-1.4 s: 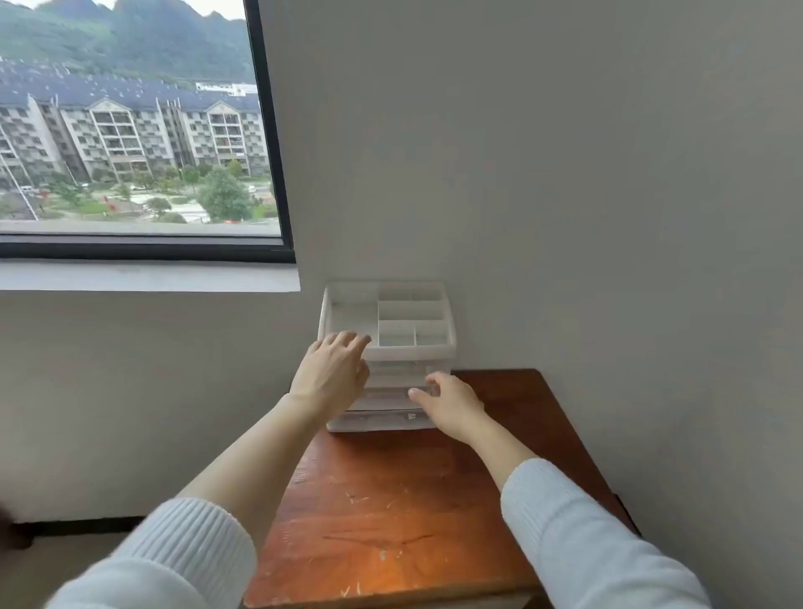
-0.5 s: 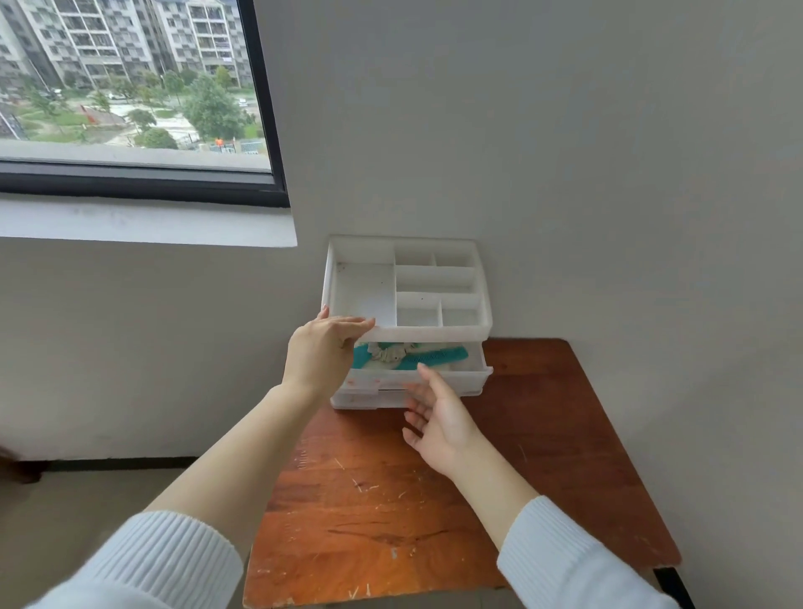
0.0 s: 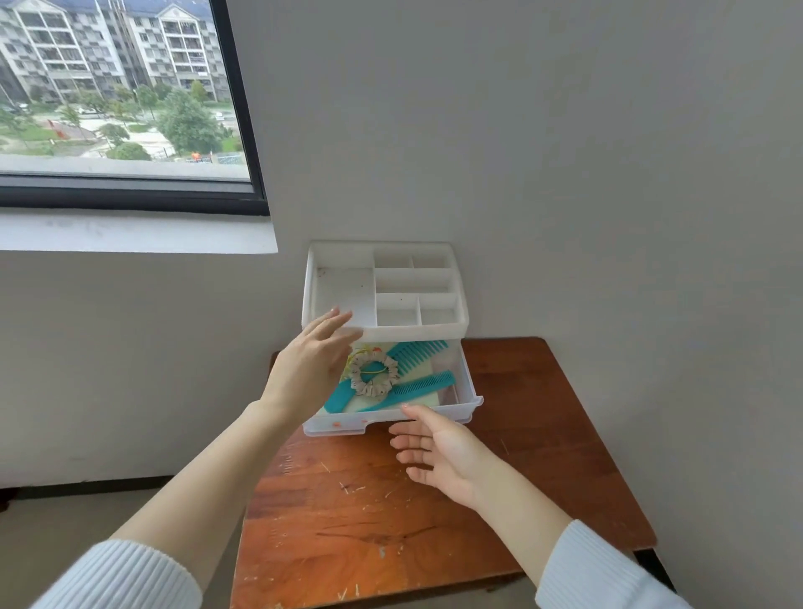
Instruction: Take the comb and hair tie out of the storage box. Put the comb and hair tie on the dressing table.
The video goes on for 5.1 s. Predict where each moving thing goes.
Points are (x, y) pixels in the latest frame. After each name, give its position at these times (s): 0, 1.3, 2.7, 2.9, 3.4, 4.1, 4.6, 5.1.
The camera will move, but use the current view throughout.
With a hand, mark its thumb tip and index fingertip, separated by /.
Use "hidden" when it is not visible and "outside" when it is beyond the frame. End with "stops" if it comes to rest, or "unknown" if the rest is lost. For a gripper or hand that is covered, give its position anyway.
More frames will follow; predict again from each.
translucent plastic drawer: (395, 396) (379, 404) stops
teal wide-tooth comb: (399, 360) (399, 360) (399, 360) (399, 360) (427, 346) (426, 348) (317, 342) outside
teal tail comb: (412, 390) (412, 390) (412, 390) (412, 390) (314, 387) (313, 393) (292, 373) hidden
beige scrunchie and yellow hair tie bunch: (373, 372) (339, 334) (345, 360) (333, 344) (321, 317) (306, 317) (237, 356) hidden
left hand: (347, 350)/(359, 332) (332, 341)/(338, 343) (361, 365)/(354, 372) (338, 334)/(341, 342) (319, 310)/(328, 316) (300, 318)/(312, 320) (237, 350)/(250, 352) outside
right hand: (401, 408)/(387, 430) (366, 388)/(348, 359) (352, 347)/(354, 348) (368, 349)/(363, 349) (369, 391)/(358, 381) (359, 384)/(348, 377) (320, 347)/(325, 347) outside

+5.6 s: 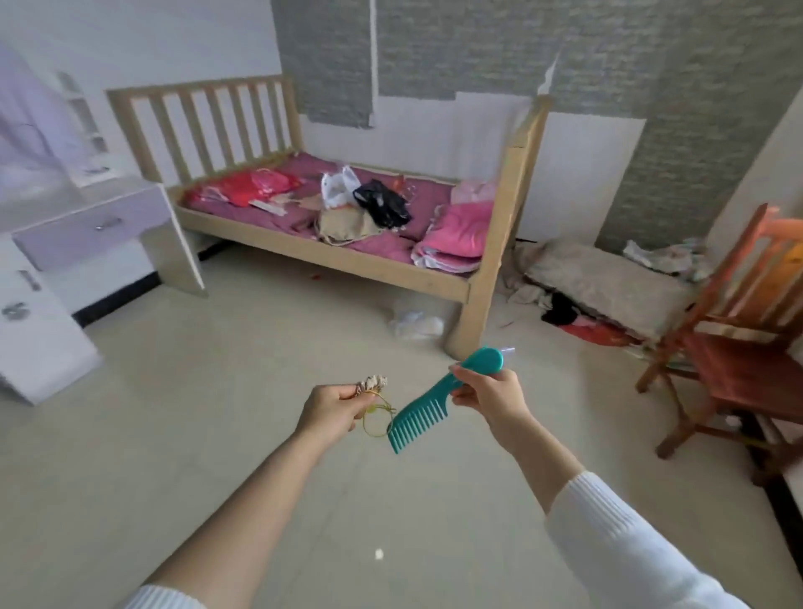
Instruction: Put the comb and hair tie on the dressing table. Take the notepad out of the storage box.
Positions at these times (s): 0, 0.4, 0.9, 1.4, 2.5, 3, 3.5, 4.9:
teal wide-tooth comb: (437, 401) (225, 308) (109, 223) (12, 191) (11, 212) (14, 212) (14, 212) hidden
beige scrunchie and yellow hair tie bunch: (374, 396) (125, 297) (30, 199) outside outside outside outside hidden
left hand: (375, 396)/(383, 398) (160, 313)/(163, 312) (51, 218)/(55, 222) outside outside outside (51, 183)/(59, 180) (487, 486)/(532, 499)
right hand: (453, 372)/(455, 375) (223, 280)/(226, 283) (93, 195)/(100, 199) outside/(0, 173) (28, 225)/(13, 223) (10, 207)/outside (60, 183)/(77, 177) (453, 564)/outside

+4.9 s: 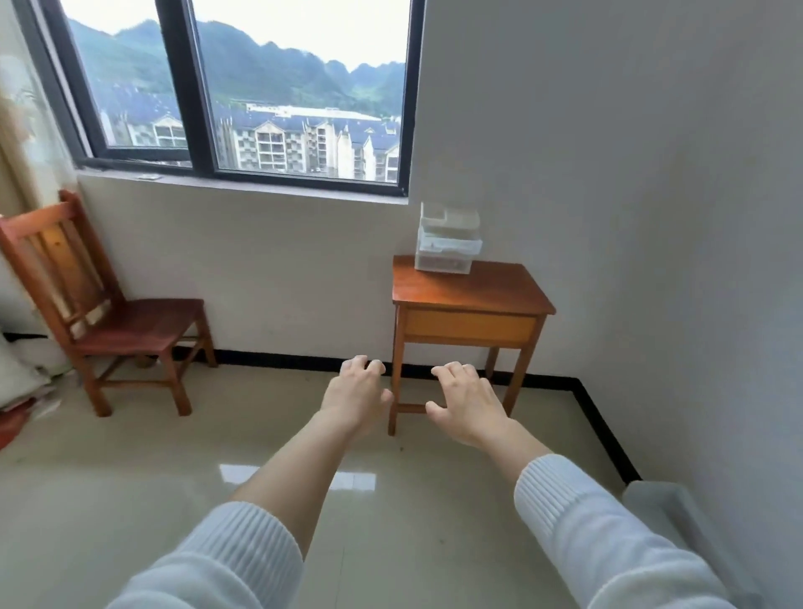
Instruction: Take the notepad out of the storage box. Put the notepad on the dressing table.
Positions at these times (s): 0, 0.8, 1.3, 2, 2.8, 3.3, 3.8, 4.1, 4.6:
translucent plastic drawer: (448, 244) (448, 244) (448, 244) (448, 244) (448, 244) (448, 244) (448, 244) (448, 225) (468, 225)
light green notepad: hidden (448, 231) (448, 231) (450, 242) (452, 230) (451, 215) (456, 233) (452, 233) (444, 235)
left hand: (381, 388)/(378, 369) (447, 252)/(444, 248) (444, 231)/(443, 228) (443, 247)/(447, 244) (430, 237)/(440, 232) (440, 216)/(444, 216) (440, 242)/(441, 231) (434, 234)/(436, 233) (424, 236)/(427, 234)
right hand: (429, 397)/(434, 365) (467, 258)/(470, 248) (465, 233)/(468, 234) (466, 244)/(475, 249) (465, 229)/(467, 237) (469, 217)/(468, 225) (474, 237)/(471, 240) (469, 239)/(466, 237) (460, 239)/(457, 238)

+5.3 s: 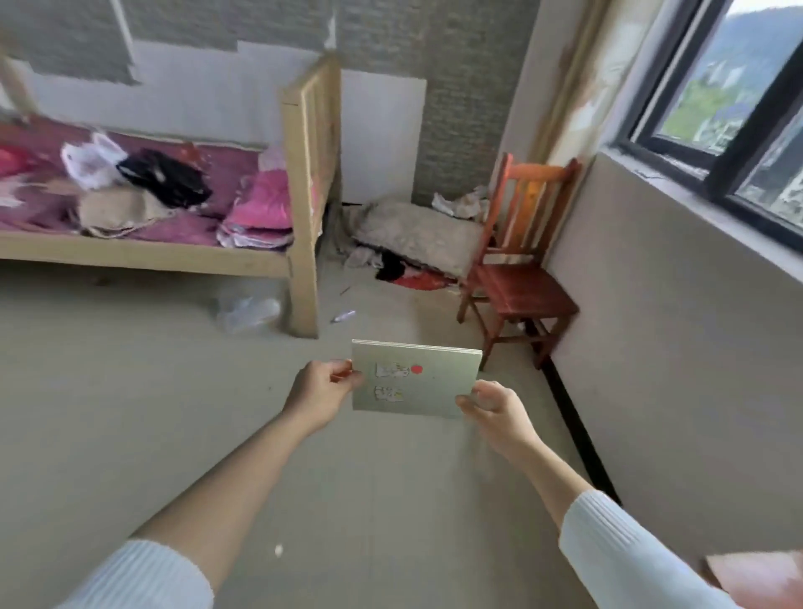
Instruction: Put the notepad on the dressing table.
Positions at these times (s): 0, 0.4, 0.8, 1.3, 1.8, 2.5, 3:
light green notepad: (414, 379) (14, 343) outside outside outside outside outside
left hand: (361, 377)/(367, 375) outside outside outside outside outside outside
right hand: (458, 402)/(451, 402) (81, 344)/(89, 348) outside outside outside outside outside

